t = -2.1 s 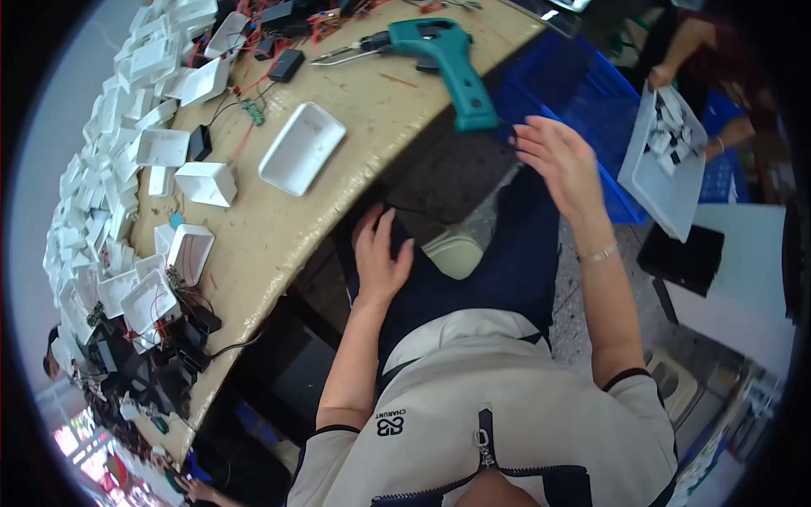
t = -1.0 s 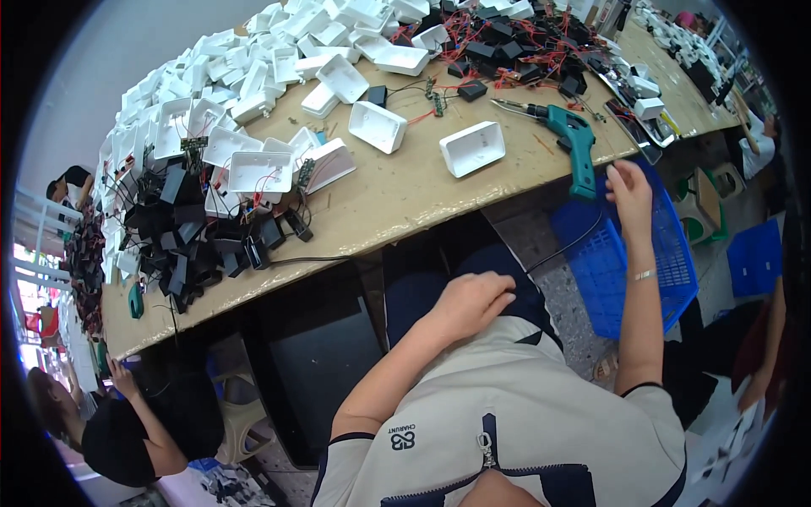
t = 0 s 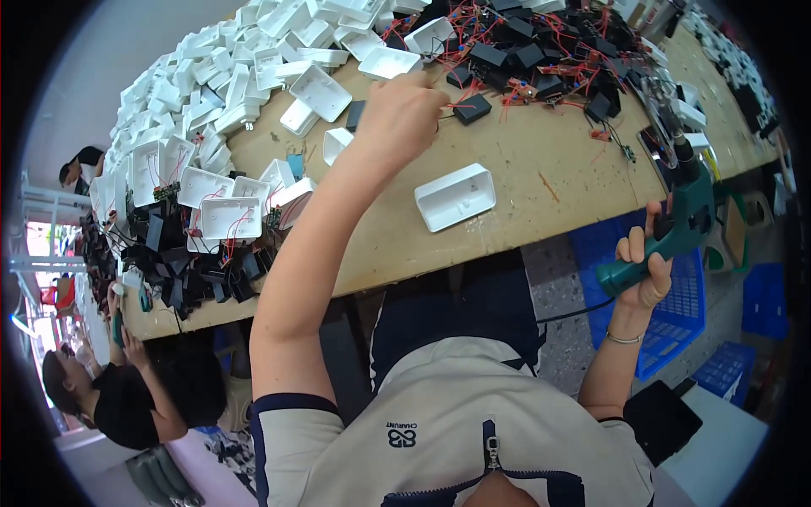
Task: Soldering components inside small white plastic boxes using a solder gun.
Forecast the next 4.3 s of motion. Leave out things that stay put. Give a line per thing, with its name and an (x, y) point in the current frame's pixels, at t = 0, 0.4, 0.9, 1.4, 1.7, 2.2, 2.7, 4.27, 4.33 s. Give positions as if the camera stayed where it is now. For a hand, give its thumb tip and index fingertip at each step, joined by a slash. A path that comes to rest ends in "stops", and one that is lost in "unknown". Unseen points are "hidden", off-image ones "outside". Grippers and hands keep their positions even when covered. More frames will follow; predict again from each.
teal solder gun: (684, 218) (658, 184) (633, 194) (560, 182) (559, 182) (556, 184) (562, 185) (586, 274) (585, 274)
black battery with wired circuit board: (356, 115) (358, 118) (350, 99) (338, 262) (341, 261) (352, 283) (360, 280) hidden hidden
left hand: (432, 110)/(442, 99) (445, 92)/(448, 84) (184, 45)/(183, 29) (449, 224)/(451, 212) (445, 230)/(447, 221) (441, 239)/(446, 225) (458, 226)/(460, 222) unknown
right hand: (652, 258)/(661, 199) (658, 224)/(636, 164) (638, 247)/(609, 175) (550, 209)/(523, 167) (545, 207)/(519, 171) (539, 210)/(516, 170) (543, 215)/(529, 170) (544, 318)/(557, 266) (543, 318)/(556, 267)

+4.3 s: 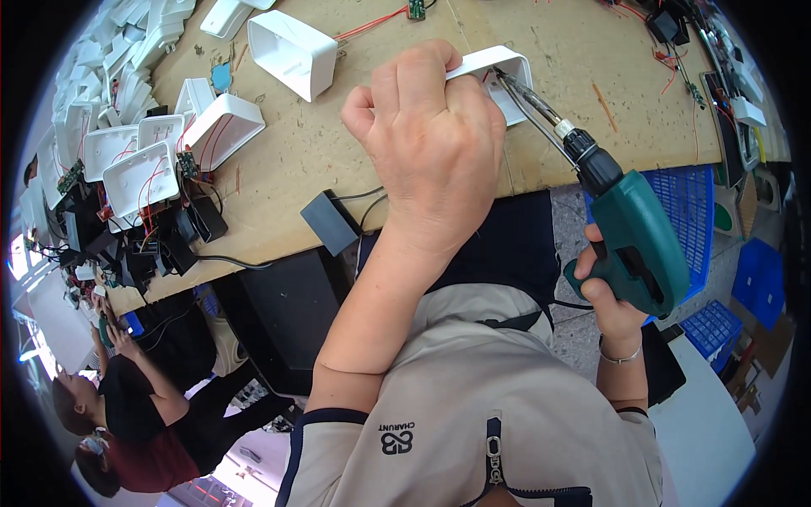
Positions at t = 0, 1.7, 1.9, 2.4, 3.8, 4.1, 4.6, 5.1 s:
teal solder gun: (631, 234) (632, 235) (633, 237) (632, 235) (633, 101) (623, 97) (614, 107) (601, 114)
small white plastic box: hidden (486, 87) (485, 87) hidden (463, 103) stops
black battery with wired circuit board: hidden (332, 222) (331, 222) hidden (422, 148) (426, 151) (426, 152) (336, 236)
right hand: (577, 294)/(601, 222) (573, 293)/(596, 227) (576, 294)/(603, 220) (573, 294)/(601, 217) (638, 148)/(589, 70) (625, 134)/(575, 75) (608, 139)/(561, 81) (592, 153)/(563, 86)

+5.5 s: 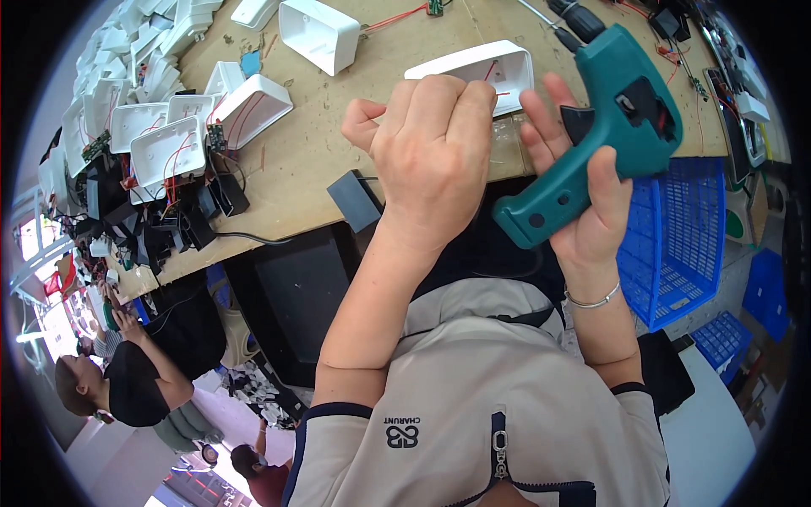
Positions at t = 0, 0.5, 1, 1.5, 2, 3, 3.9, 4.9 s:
teal solder gun: (625, 106) (672, 272) (631, 264) (641, 250) (639, 244) (638, 232) (638, 222) (645, 223)
small white plastic box: (474, 77) (487, 77) (488, 75) (487, 76) (481, 72) (484, 69) (487, 69) (492, 69)
left hand: (470, 109)/(479, 101) (482, 88)/(478, 86) (486, 87)/(479, 80) (504, 73)/(494, 65) (495, 65)/(484, 58) (502, 67)/(485, 62) (507, 68)/(487, 59) (509, 66)/(493, 59)
right hand: (614, 149)/(586, 83) (604, 320)/(631, 236) (561, 317)/(594, 247) (579, 301)/(608, 229) (576, 295)/(608, 225) (575, 289)/(609, 217) (574, 281)/(595, 219) (579, 286)/(615, 209)

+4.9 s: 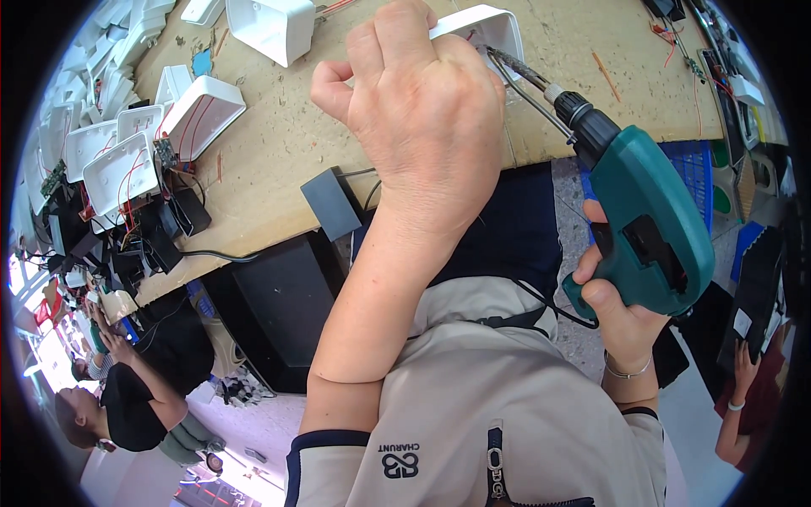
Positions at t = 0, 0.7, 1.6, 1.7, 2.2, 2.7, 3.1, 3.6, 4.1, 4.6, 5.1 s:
teal solder gun: (649, 215) (658, 223) (681, 87) (672, 82) (741, 148) (672, 280) (653, 236) (647, 212) stops
left hand: (494, 40)/(475, 32) (500, 43)/(479, 35) (503, 119)/(497, 107) (499, 113)/(494, 106) (475, 107)/(470, 96) (461, 70)/(453, 72) (459, 66)/(453, 68) (464, 69)/(453, 79) stops
right hand: (579, 287)/(614, 199) (596, 293)/(624, 202) (555, 127)/(602, 44) (552, 120)/(593, 40) (625, 139)/(686, 69) (604, 310)/(634, 247) (590, 281)/(609, 219) (583, 275)/(603, 207) (585, 272)/(607, 210) (585, 277)/(615, 194) (585, 280)/(611, 197)

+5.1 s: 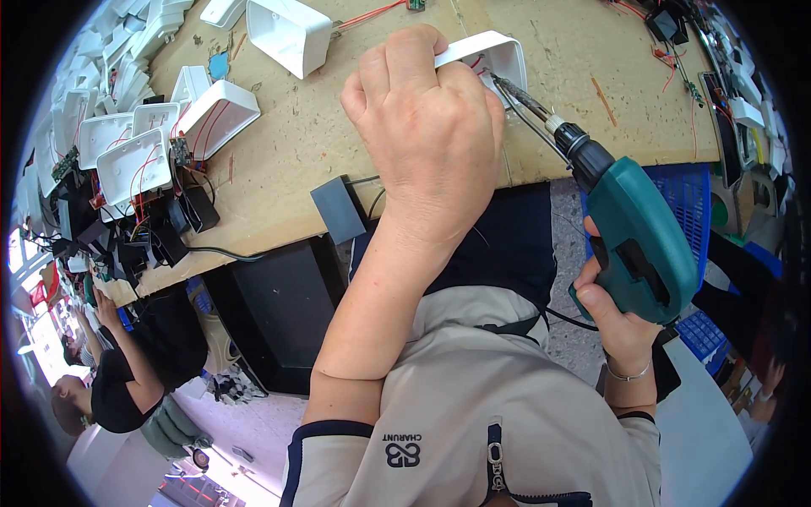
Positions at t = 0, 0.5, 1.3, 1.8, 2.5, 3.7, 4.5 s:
teal solder gun: (640, 232) (663, 264) (687, 268) (665, 250) (694, 235) (707, 225) (700, 208)
small white plastic box: (480, 73) (482, 72) (390, 154) (284, 304) hidden hidden hidden
small white plastic box: (289, 34) (289, 34) (289, 34) (289, 34) (409, 41) (494, 74) (494, 74)
black battery with wired circuit board: (340, 211) (341, 210) (259, 272) hidden hidden hidden hidden
black battery with wired circuit board: hidden hidden outside outside outside outside (315, 41)
right hand: (573, 297)/(603, 219) (589, 323)/(619, 244) (623, 307)/(676, 229) (599, 292)/(649, 209) (638, 266)/(682, 200) (654, 256)/(689, 190) (649, 257)/(663, 174)

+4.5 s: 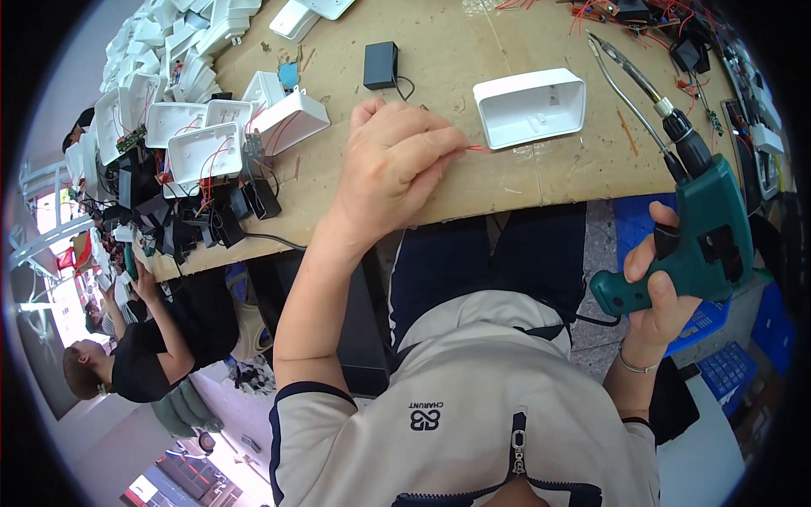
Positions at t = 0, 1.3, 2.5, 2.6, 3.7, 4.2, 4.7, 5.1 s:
teal solder gun: (707, 231) (662, 133) (665, 164) (673, 174) (643, 307) (650, 292) (650, 277) (649, 277)
small white plastic box: (530, 109) (530, 109) (530, 109) (530, 109) (552, 107) stops
black battery with wired circuit board: (380, 65) (381, 65) (407, 98) (407, 98) (400, 101) stops
left hand: (449, 151)/(454, 144) (409, 185)/(416, 176) (508, 175)/(525, 162) (510, 169)/(527, 157) (533, 121)/(527, 115) (534, 113)/(529, 106) (527, 115)/(523, 113) (533, 113)/(528, 107)
right hand: (658, 273)/(677, 199) (642, 168)/(626, 120) (634, 196)/(639, 144) (640, 207)/(647, 152) (569, 344)/(609, 288) (579, 328)/(619, 273) (583, 314)/(620, 264) (579, 317)/(609, 277)

